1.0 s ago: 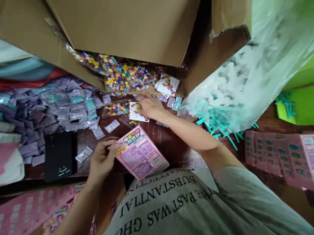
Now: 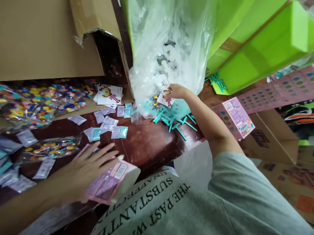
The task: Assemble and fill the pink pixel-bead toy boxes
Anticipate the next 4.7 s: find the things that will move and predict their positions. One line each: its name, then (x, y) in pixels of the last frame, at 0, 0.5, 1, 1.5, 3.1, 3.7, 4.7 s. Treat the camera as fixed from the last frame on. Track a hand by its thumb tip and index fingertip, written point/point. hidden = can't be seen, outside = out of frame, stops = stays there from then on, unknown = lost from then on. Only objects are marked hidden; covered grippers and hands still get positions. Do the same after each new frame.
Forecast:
pink toy box: (111, 175) (119, 171) (120, 178) (124, 176) (87, 180) (101, 170) (123, 172)
pixel pattern card: (167, 97) (145, 139) (129, 137) (120, 155) hidden hidden hidden
bag of colorful beads: (156, 102) (126, 152) (115, 145) (115, 171) (95, 175) hidden hidden
teal plastic tool: hidden hidden hidden hidden (122, 124) (77, 176) hidden
right hand: (166, 97)/(169, 93) (152, 136)/(151, 122) (129, 136)/(124, 120) (126, 150)/(125, 138) (122, 131)/(125, 127) (81, 193)/(85, 168) (136, 160)/(127, 150)

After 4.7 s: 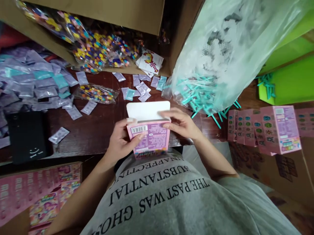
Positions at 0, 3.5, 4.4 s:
pink toy box: (150, 133) hidden (281, 110)
pink toy box: hidden (156, 108) (154, 123)
left hand: (140, 134)/(132, 121) (138, 115)/(143, 107) (138, 109)/(139, 108)
right hand: (163, 127)/(158, 115) (168, 103)/(175, 78) (167, 111)/(162, 101)

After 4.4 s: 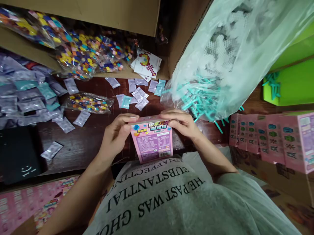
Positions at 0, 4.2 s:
pink toy box: (153, 139) (169, 151)
bag of colorful beads: (88, 103) (222, 128)
pixel pattern card: (148, 63) (237, 149)
left hand: (134, 123)/(136, 120) (175, 146)/(162, 129)
right hand: (167, 125)/(161, 115) (202, 130)/(197, 122)

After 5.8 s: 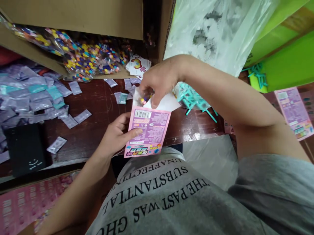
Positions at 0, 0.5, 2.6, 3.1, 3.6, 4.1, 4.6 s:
pink toy box: (147, 129) (130, 114) hidden (145, 120) (131, 113) (97, 121) (126, 111)
bag of colorful beads: (144, 100) (133, 106) hidden (146, 125) hidden hidden hidden
teal plastic tool: hidden hidden (190, 111) (174, 113) (137, 117) (129, 112) (132, 110)
left hand: (143, 130)/(138, 118) (134, 124)/(120, 112) unknown
right hand: (152, 107)/(147, 102) (141, 103)/(129, 96) (195, 115)/(191, 113) unknown

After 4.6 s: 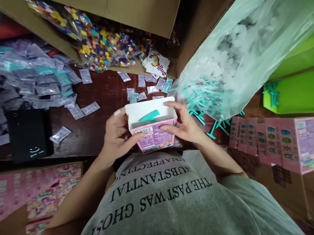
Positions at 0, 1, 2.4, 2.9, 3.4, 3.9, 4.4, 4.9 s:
pink toy box: (153, 125) (155, 140) hidden hidden (313, 147) stops
pink toy box: hidden hidden hidden hidden (109, 119) (153, 128) (156, 135) (154, 133)
left hand: (145, 137)/(124, 110) (141, 126)/(142, 120) unknown
right hand: (162, 130)/(161, 103) (169, 127)/(166, 124) unknown

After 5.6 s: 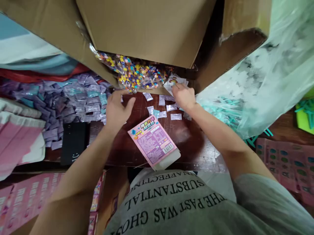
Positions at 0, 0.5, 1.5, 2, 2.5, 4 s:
pink toy box: (154, 142) (147, 143) (148, 150) hidden hidden (174, 154)
pixel pattern card: (173, 84) (145, 75) (172, 122) (239, 159) (226, 86) (204, 124)
bag of colorful beads: hidden hidden (179, 108) (231, 166) (238, 78) (217, 105)
left hand: (137, 102)/(131, 95) (156, 156)/(157, 141) (144, 165)/(141, 139) unknown
right hand: (176, 90)/(172, 92) (147, 65)/(150, 70) (173, 119)/(176, 108) (242, 155)/(237, 150) (232, 84)/(234, 84) (211, 119)/(216, 106)

